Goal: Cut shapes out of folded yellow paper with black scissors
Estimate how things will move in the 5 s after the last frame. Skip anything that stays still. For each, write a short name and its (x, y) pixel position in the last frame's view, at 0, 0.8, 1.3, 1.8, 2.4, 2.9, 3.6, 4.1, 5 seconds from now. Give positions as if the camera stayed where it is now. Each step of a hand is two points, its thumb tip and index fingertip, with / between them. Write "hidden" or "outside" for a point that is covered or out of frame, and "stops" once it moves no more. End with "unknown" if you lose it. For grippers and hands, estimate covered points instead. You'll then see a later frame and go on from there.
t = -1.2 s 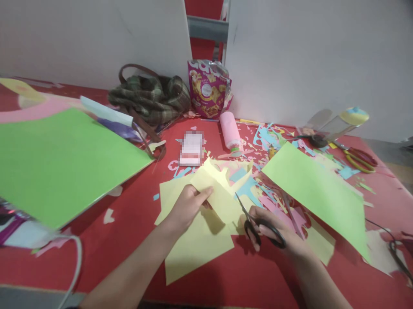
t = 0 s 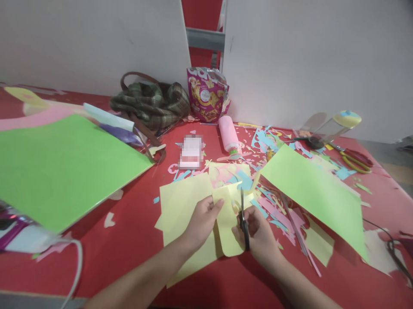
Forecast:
folded yellow paper piece: (229, 220) (215, 210) (224, 226) (227, 231) (227, 230) (227, 232) (230, 236) stops
left hand: (225, 200)/(228, 201) (214, 193)/(209, 203) (226, 202)/(226, 207) (227, 203)/(229, 207) (227, 203)/(227, 210) (227, 204)/(227, 212) (228, 205)/(227, 216) stops
right hand: (234, 233)/(245, 223) (240, 230)/(241, 235) (241, 226)/(242, 230) (242, 225)/(241, 228) (238, 225)/(240, 228) (237, 224)/(238, 226) (239, 224)/(240, 227) (238, 223)/(241, 226) (238, 221)/(242, 225)

